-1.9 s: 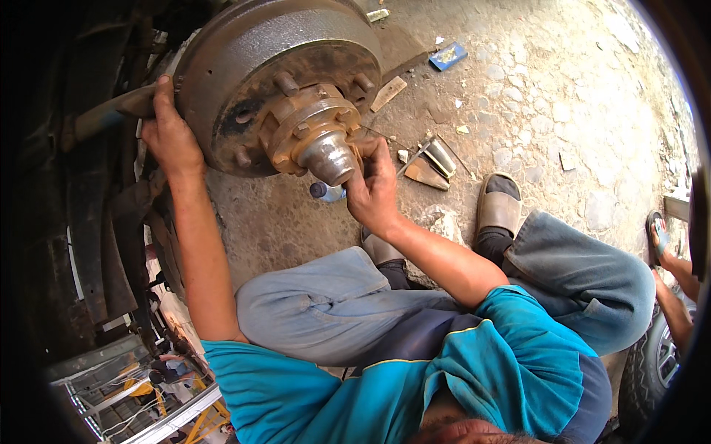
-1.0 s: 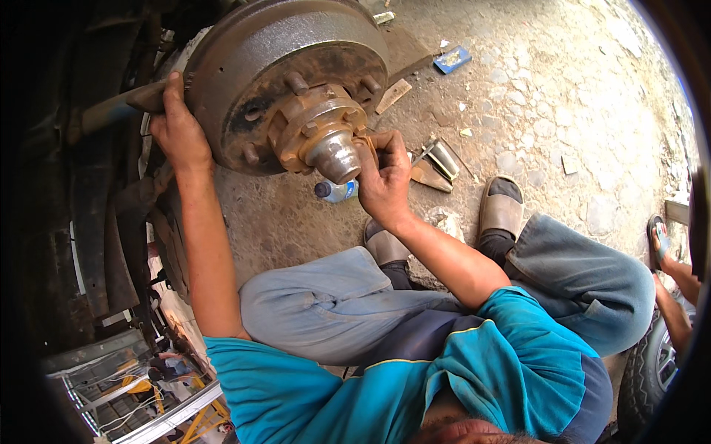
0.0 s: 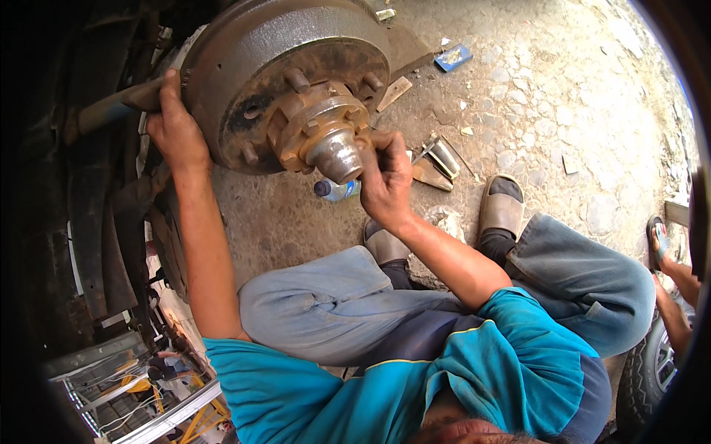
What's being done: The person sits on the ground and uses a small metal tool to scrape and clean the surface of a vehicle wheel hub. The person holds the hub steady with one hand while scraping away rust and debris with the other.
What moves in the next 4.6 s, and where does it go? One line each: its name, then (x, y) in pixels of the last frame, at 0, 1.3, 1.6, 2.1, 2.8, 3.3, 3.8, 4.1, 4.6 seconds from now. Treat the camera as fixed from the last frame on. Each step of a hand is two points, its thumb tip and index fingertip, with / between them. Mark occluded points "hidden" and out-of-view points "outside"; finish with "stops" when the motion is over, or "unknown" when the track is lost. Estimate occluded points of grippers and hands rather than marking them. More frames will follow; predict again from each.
left hand: (169, 72)/(184, 68) (178, 67)/(189, 62) (182, 59)/(194, 67) (179, 56)/(197, 66) (179, 56)/(189, 55) (181, 58)/(196, 68) (179, 64)/(193, 60) stops
right hand: (359, 145)/(363, 145) (371, 149)/(367, 137) (374, 148)/(369, 138) (379, 144)/(372, 133) (377, 145)/(374, 139) (378, 145)/(383, 136) (364, 148)/(370, 142) stops

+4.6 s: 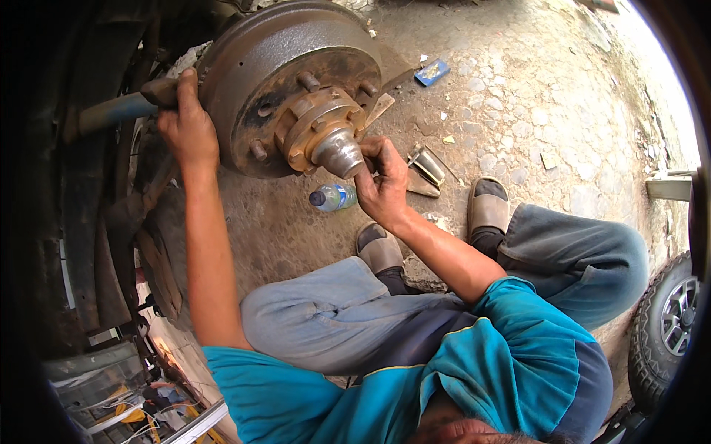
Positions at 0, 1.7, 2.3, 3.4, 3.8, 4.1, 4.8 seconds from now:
left hand: (186, 72)/(196, 74) (182, 77)/(192, 78) (181, 77)/(193, 76) (175, 78)/(183, 78) (173, 80)/(180, 80) unknown

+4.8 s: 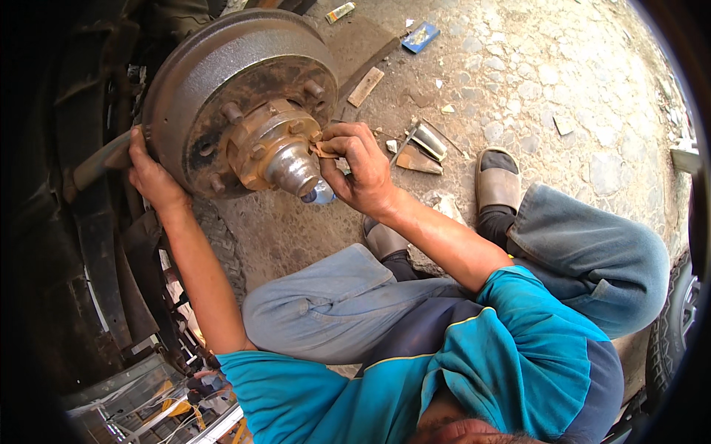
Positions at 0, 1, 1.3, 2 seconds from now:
right hand: (326, 157)/(328, 144) (322, 167)/(317, 157) stops

